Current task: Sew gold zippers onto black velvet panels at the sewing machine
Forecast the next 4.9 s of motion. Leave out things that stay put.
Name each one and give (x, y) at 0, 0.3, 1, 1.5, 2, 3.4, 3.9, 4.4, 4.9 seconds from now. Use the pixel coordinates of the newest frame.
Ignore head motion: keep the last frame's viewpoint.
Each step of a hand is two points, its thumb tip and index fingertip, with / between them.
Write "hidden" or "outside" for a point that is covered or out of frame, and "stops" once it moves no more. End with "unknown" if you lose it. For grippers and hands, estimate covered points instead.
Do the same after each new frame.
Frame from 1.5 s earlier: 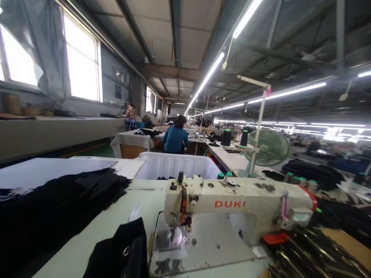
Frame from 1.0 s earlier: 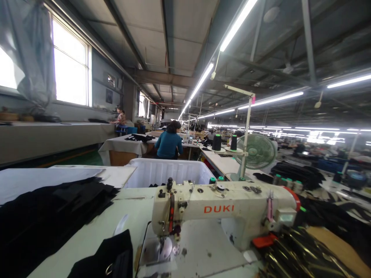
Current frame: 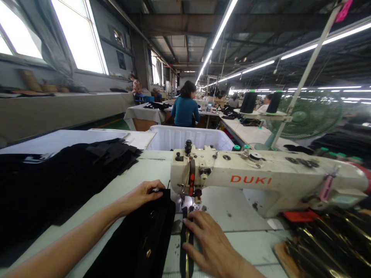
black velvet panel with leather tab and gold ring: (142, 241) (153, 241) (156, 235) (154, 233) (153, 247) (158, 222) (154, 223) (152, 217) (150, 211)
gold zipper on black tape: (187, 247) (187, 250) (186, 248) (187, 253) (189, 259) (187, 245) (187, 243) (187, 239) (187, 231)
left hand: (165, 193)/(164, 196) (164, 218)/(172, 205) (172, 216)/(177, 208) (172, 223)/(176, 214) (172, 252)/(176, 225) (177, 241)/(186, 215) (173, 239)/(185, 214) (172, 242)/(185, 215) (172, 228)/(186, 204)
right hand: (187, 249)/(185, 223) (189, 241)/(183, 222) (187, 240)/(179, 222) (188, 240)/(180, 227) (187, 243)/(182, 232) (184, 237)/(183, 221) (190, 234)/(183, 221) (187, 226)/(183, 212) (187, 216)/(185, 202)

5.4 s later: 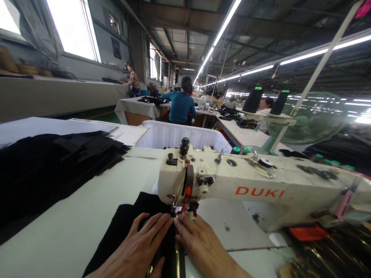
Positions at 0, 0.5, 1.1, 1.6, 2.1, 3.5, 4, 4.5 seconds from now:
black velvet panel with leather tab and gold ring: (136, 243) (133, 245) (134, 245) outside outside outside outside (130, 247)
gold zipper on black tape: (179, 255) (178, 252) (178, 252) outside outside outside outside (175, 254)
left hand: (155, 252)/(176, 221) (157, 252)/(175, 221) (155, 251)/(175, 220) outside outside outside outside outside
right hand: (177, 235)/(173, 220) (181, 231)/(174, 216) (185, 231)/(173, 217) outside outside outside (189, 266)/(168, 247) (188, 242)/(170, 228)

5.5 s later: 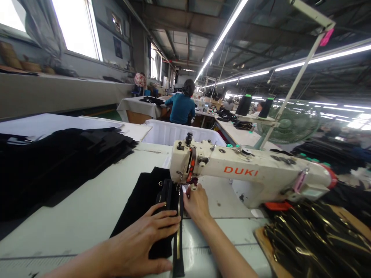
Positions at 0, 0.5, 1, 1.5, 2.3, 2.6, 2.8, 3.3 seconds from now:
black velvet panel with leather tab and gold ring: (148, 212) (153, 214) (150, 216) (151, 205) (153, 190) (153, 183) (154, 180) (154, 178)
gold zipper on black tape: (179, 230) (178, 227) (177, 229) (179, 220) (178, 204) (179, 197) (179, 195) (179, 193)
left hand: (168, 271)/(186, 229) (172, 265)/(188, 233) (167, 264)/(185, 231) (165, 254)/(183, 220) (167, 228)/(183, 210) (166, 220)/(180, 202) (167, 218)/(180, 198) (170, 216)/(180, 194)
right hand: (187, 191)/(187, 193) (185, 191)/(188, 191) (185, 184)/(186, 177) (188, 202)/(179, 193) (187, 217)/(177, 218) (187, 215)/(176, 211) (188, 211)/(176, 204) (188, 209)/(177, 200)

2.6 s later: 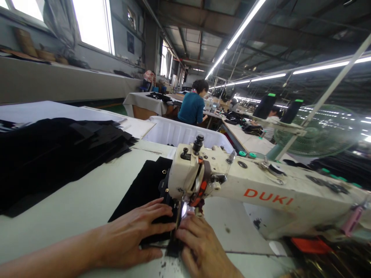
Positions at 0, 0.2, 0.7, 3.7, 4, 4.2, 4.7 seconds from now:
black velvet panel with leather tab and gold ring: (146, 197) (148, 192) (148, 188) hidden (210, 247) (216, 268) (216, 251)
gold zipper on black tape: (177, 218) (178, 214) (178, 211) hidden (173, 235) (173, 259) (177, 252)
plain black velvet panel: hidden hidden hidden hidden (131, 233) (125, 262) (136, 243)
left hand: (157, 253)/(178, 227) (159, 248)/(179, 220) (163, 245)/(179, 214) unknown
right hand: (187, 246)/(173, 240) (188, 240)/(173, 229) (188, 236)/(174, 222) unknown

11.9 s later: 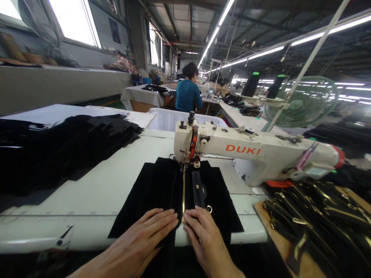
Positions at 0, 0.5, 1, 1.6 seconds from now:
black velvet panel with leather tab and gold ring: (212, 199) (211, 198) (209, 203) (207, 186)
gold zipper on black tape: (184, 198) (183, 199) (181, 196) (182, 184)
plain black velvet panel: (151, 201) (151, 200) (148, 201) (154, 185)
left hand: (152, 241)/(181, 225) (162, 242)/(183, 225) (159, 254)/(177, 219) (168, 213)/(183, 201)
right hand: (189, 226)/(181, 216) (186, 220)/(180, 220) (183, 216)/(179, 218) (183, 198)/(181, 203)

